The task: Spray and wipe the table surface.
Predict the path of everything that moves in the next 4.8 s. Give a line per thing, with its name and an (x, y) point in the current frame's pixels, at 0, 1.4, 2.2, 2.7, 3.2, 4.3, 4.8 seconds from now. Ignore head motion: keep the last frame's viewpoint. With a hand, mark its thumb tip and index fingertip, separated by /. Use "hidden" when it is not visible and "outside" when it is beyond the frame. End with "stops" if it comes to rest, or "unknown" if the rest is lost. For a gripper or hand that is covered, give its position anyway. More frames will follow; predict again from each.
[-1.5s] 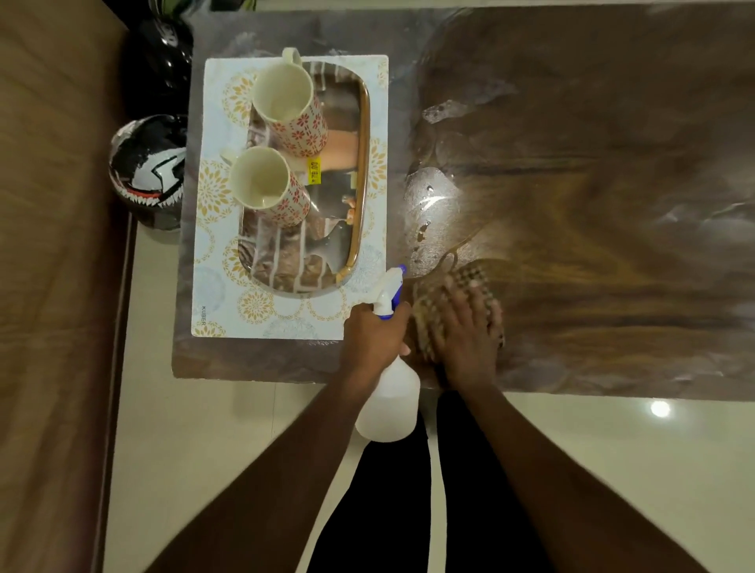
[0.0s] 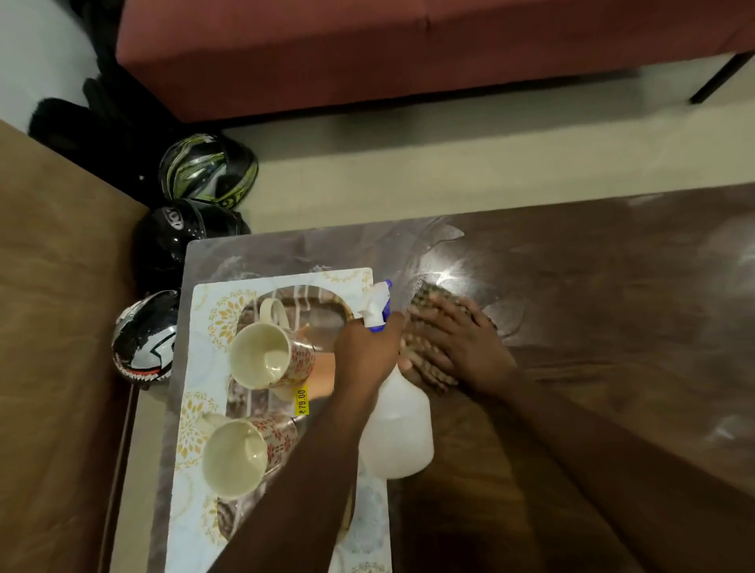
white spray bottle with blue nozzle: (394, 408) (394, 449) outside outside outside outside outside
checkered cloth: (441, 337) (453, 353) outside outside outside outside outside
left hand: (396, 315)/(399, 332) (399, 358)/(396, 367) (504, 554)/(453, 518) (751, 560)/(651, 506) (747, 571)/(689, 540) outside outside
right hand: (421, 333)/(410, 310) (425, 375)/(424, 346) outside/(538, 549) outside outside outside outside

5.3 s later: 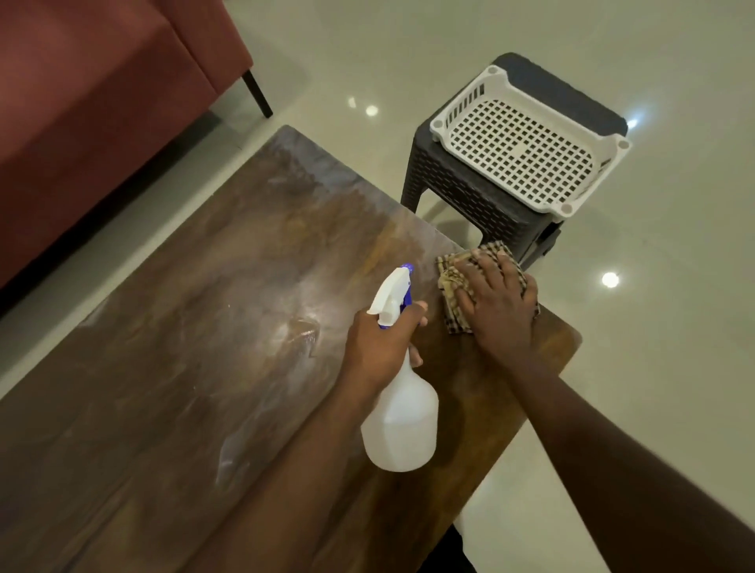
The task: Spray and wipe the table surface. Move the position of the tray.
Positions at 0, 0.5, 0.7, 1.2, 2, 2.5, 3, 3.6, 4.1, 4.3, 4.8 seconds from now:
white spray bottle with blue nozzle: (400, 402) (348, 362) (345, 327) (380, 243) (381, 251) stops
checkered cloth: (481, 287) (378, 289) (427, 343) (499, 331) (483, 332) stops
left hand: (422, 301)/(431, 298) (341, 269)/(328, 277) (339, 243)/(305, 246) (400, 203)/(336, 198) (382, 261)/(293, 230) (169, 522)/(95, 486) outside outside outside outside outside
right hand: (460, 289)/(463, 264) (356, 339)/(344, 310) (415, 353)/(402, 333) (471, 339)/(469, 311) (433, 344)/(426, 307) (162, 537)/(165, 469) outside outside outside outside outside

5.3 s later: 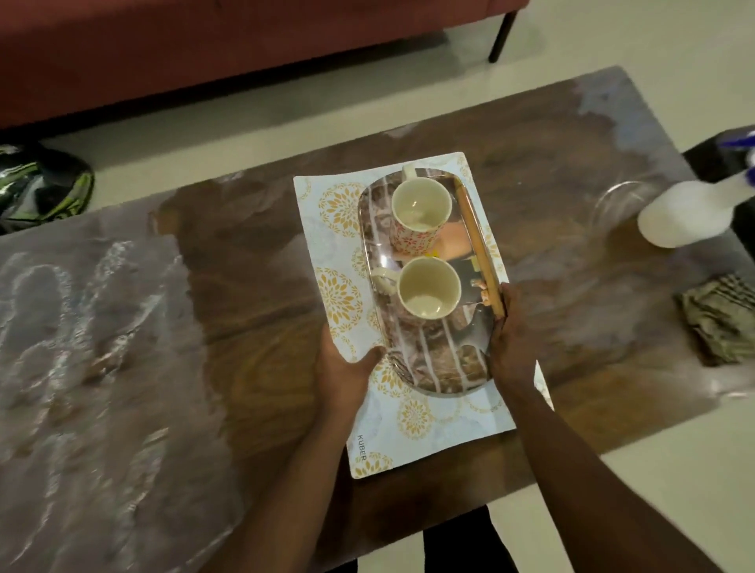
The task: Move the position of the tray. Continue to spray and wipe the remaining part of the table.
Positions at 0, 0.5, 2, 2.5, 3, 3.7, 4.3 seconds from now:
white spray bottle with blue nozzle: (696, 210) (696, 210) (622, 386) (503, 426) (237, 547) (112, 562) (104, 468)
checkered cloth: (720, 319) (720, 319) (717, 312) (524, 326) (297, 343) (205, 458) (246, 299)
steel tray with two floral mugs: (429, 281) (462, 273) stops
white placemat with gold pattern: (415, 314) (440, 295) stops
left hand: (388, 347)/(345, 316) (374, 310)/(344, 287) (690, 315)/(677, 319) (543, 374)/(514, 344) (186, 483)/(186, 475) (56, 473)/(47, 492) (58, 376)/(62, 406)
right hand: (504, 316)/(498, 298) (554, 297)/(565, 277) (696, 306)/(721, 285) unknown

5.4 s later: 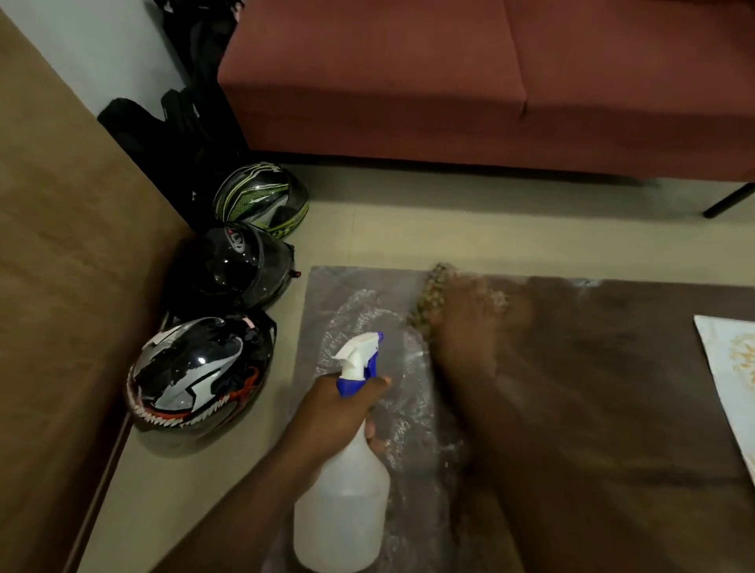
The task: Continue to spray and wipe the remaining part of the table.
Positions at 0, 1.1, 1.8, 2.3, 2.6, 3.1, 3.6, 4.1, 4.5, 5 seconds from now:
white spray bottle with blue nozzle: (344, 484) (246, 447) (310, 422) (379, 478) (366, 496) (247, 562) outside outside outside outside
checkered cloth: (451, 305) (344, 286) (398, 310) (444, 357) (446, 359) (324, 389) (383, 461) (407, 485) (471, 506) (342, 521)
left hand: (384, 377)/(379, 403) (279, 347)/(273, 363) (343, 335)/(342, 350) (400, 386)/(400, 393) (387, 403)/(392, 417) (284, 446)/(289, 462) (273, 503)/(269, 523) (312, 568)/outside outside outside
right hand: (430, 321)/(436, 294) (331, 293)/(340, 265) (384, 317)/(388, 282) (439, 368)/(438, 327) (419, 382)/(421, 341) (310, 417)/(302, 369) (373, 472)/(368, 416) (382, 505)/(401, 443) (449, 530)/(466, 468) outside/(327, 513)

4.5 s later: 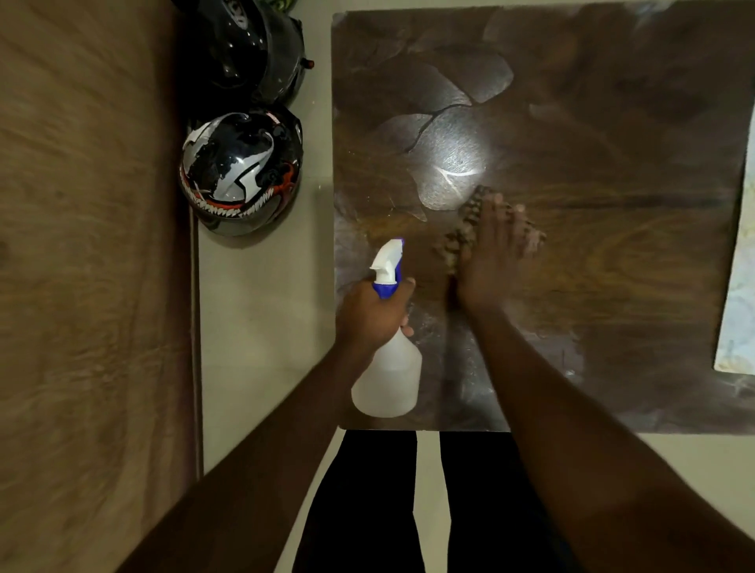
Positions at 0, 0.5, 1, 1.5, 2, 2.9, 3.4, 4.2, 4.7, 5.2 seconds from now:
white spray bottle with blue nozzle: (387, 360) (355, 360) (338, 382) (333, 415) (340, 465) (398, 486) (450, 478) (441, 401) (434, 363) (543, 376)
checkered cloth: (486, 234) (385, 242) (376, 286) (406, 325) (408, 327) (448, 347) (500, 374) (533, 275) (569, 334) (615, 378)
left hand: (409, 281)/(403, 299) (353, 296)/(355, 310) (340, 315)/(342, 332) (340, 352)/(338, 369) (348, 405)/(349, 424) (410, 429)/(413, 447) (483, 426)/(479, 441) (474, 341)/(474, 350) (478, 303)/(478, 298) (603, 330)/(597, 322)
right hand: (467, 251)/(485, 207) (384, 282)/(374, 239) (359, 310)/(344, 276) (398, 333)/(386, 294) (399, 344)/(393, 305) (435, 373)/(440, 334) (485, 399)/(488, 362) (524, 291)/(541, 257) (552, 352)/(570, 311) (615, 394)/(634, 361)

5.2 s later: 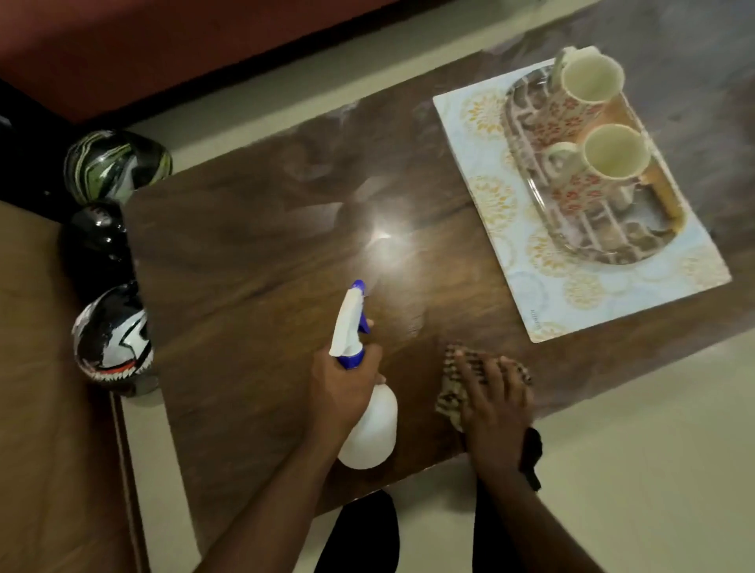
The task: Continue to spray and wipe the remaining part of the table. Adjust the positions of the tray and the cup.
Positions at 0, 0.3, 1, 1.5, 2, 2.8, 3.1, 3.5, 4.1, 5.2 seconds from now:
white spray bottle with blue nozzle: (368, 413) (416, 373) (669, 247) (754, 151) outside outside stops
checkered cloth: (478, 385) (452, 397) (692, 246) outside outside outside outside outside outside hidden
steel tray with two floral mugs: (592, 163) (592, 163) (592, 163) (592, 163) (592, 163) (592, 163) (592, 163) (592, 163) (589, 167) (460, 187)
white placemat with gold pattern: (576, 198) (576, 198) (576, 198) (576, 198) (576, 198) (576, 198) (576, 198) (576, 198) (557, 218) (492, 235)
left hand: (369, 349)/(365, 344) (461, 292)/(441, 293) outside outside outside outside outside/(747, 101) (594, 164)/(556, 158) (502, 185)/(488, 193) (507, 271)/(487, 294)
right hand: (463, 402)/(461, 363) (440, 426)/(437, 389) outside outside outside outside outside (644, 173)/(644, 138) (619, 203)/(619, 184) (515, 179)/(493, 164)

